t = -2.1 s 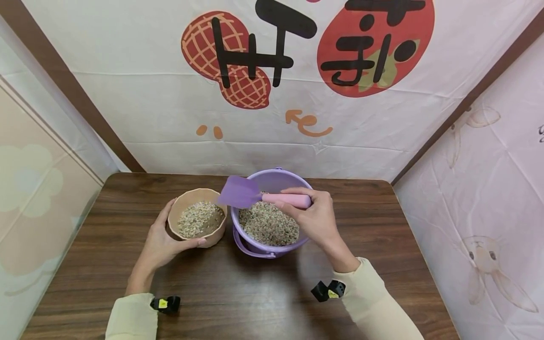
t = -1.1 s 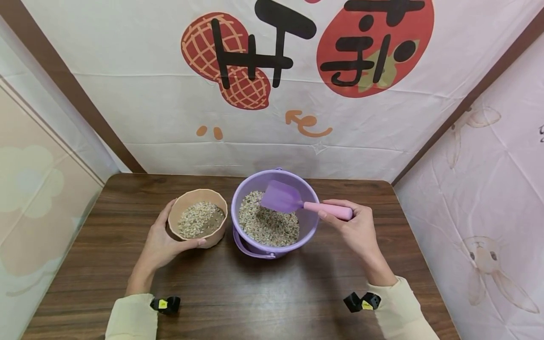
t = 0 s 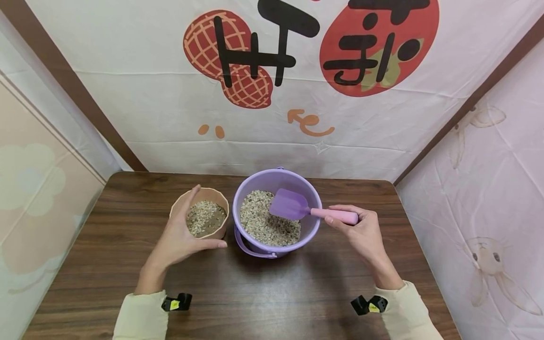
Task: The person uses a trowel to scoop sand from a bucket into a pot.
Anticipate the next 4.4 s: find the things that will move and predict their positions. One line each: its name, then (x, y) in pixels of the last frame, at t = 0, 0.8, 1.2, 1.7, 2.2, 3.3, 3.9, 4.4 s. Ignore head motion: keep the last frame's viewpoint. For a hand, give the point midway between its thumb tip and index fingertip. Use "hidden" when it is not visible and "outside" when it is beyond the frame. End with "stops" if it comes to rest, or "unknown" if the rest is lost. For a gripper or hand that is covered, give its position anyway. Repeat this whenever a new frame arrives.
purple trowel with pink handle: (311, 212) (310, 213) (309, 208) (304, 199) (295, 197) (285, 201) (281, 212) (285, 210)
left hand: (202, 213) (238, 215) stops
right hand: (316, 213) (315, 214) (313, 208) (302, 199) (293, 197) (283, 200) (284, 209) (290, 208)

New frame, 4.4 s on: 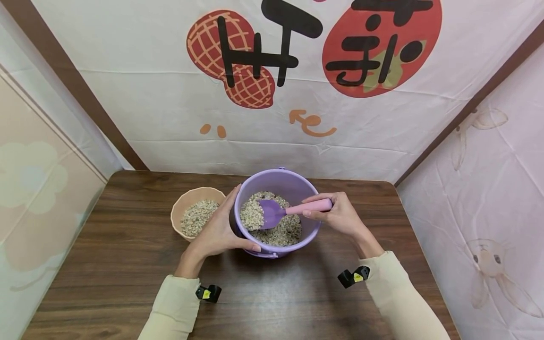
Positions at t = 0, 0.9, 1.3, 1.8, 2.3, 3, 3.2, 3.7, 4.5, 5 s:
purple trowel with pink handle: (286, 211) (303, 210) (305, 213) (305, 213) (306, 213) (306, 214) (305, 214) (288, 212) (238, 209) (232, 207)
left hand: (242, 215) (242, 214) (242, 214) (240, 213) (214, 208) (178, 214) (180, 216) (182, 216) unknown
right hand: (292, 208) (311, 211) (314, 215) (314, 216) (314, 216) (314, 217) (313, 217) (296, 215) (244, 208) (236, 205)

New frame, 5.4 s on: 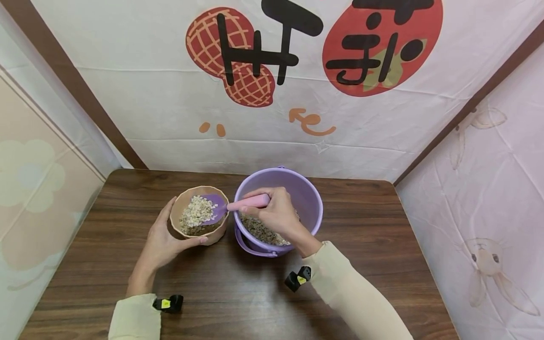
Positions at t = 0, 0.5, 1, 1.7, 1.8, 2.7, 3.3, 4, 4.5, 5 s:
purple trowel with pink handle: (228, 207) (225, 206) (227, 205) (231, 204) (230, 204) (248, 195) (278, 197) (303, 207) (307, 209) (308, 211)
right hand: (230, 205) (226, 203) (226, 202) (228, 202) (228, 202) (253, 195) (284, 200) (308, 209) (313, 211) (313, 212)

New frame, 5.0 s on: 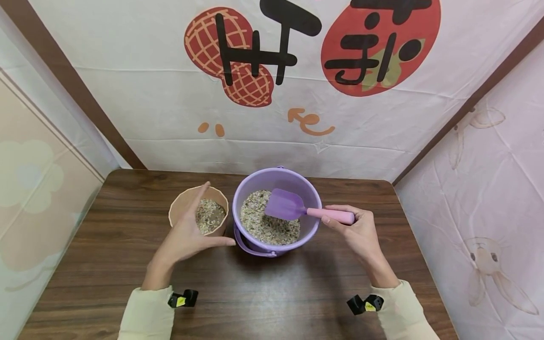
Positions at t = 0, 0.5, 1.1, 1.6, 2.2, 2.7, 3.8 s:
purple trowel with pink handle: (307, 211) (310, 211) (306, 217) (305, 219) (299, 221) (294, 222) (280, 209)
left hand: (211, 211) (237, 213) stops
right hand: (312, 212) (314, 213) (306, 216) (302, 218) (294, 219) (292, 219) (282, 208)

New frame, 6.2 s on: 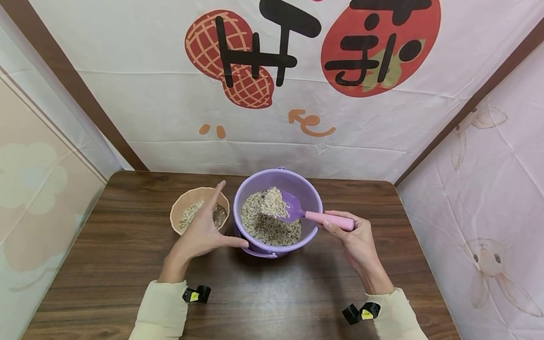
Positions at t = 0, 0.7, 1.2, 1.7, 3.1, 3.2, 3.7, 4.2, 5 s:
purple trowel with pink handle: (305, 214) (305, 214) (301, 212) (273, 204) (243, 202) (243, 202) (243, 200) (243, 198) (240, 196)
left hand: (225, 211) (178, 210) (182, 215) stops
right hand: (313, 217) (313, 217) (309, 214) (280, 205) (245, 201) (244, 201) (243, 198) (241, 197) (235, 195)

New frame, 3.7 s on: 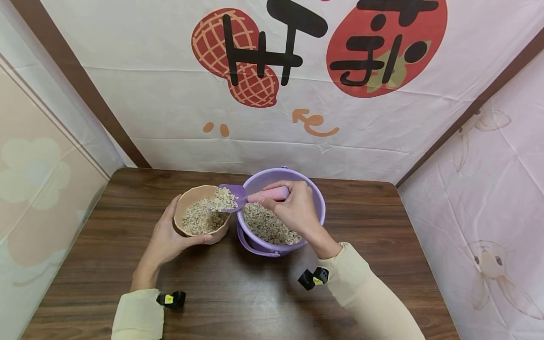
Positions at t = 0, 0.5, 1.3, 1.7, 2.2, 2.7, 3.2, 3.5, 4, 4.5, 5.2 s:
purple trowel with pink handle: (247, 198) (248, 197) (244, 195) (242, 196) (242, 195) (241, 193) (251, 192) (272, 195) (304, 203) (308, 208) (307, 209)
right hand: (247, 196) (245, 195) (239, 193) (234, 194) (234, 192) (233, 191) (254, 191) (277, 195) (309, 203) (312, 208) (311, 209)

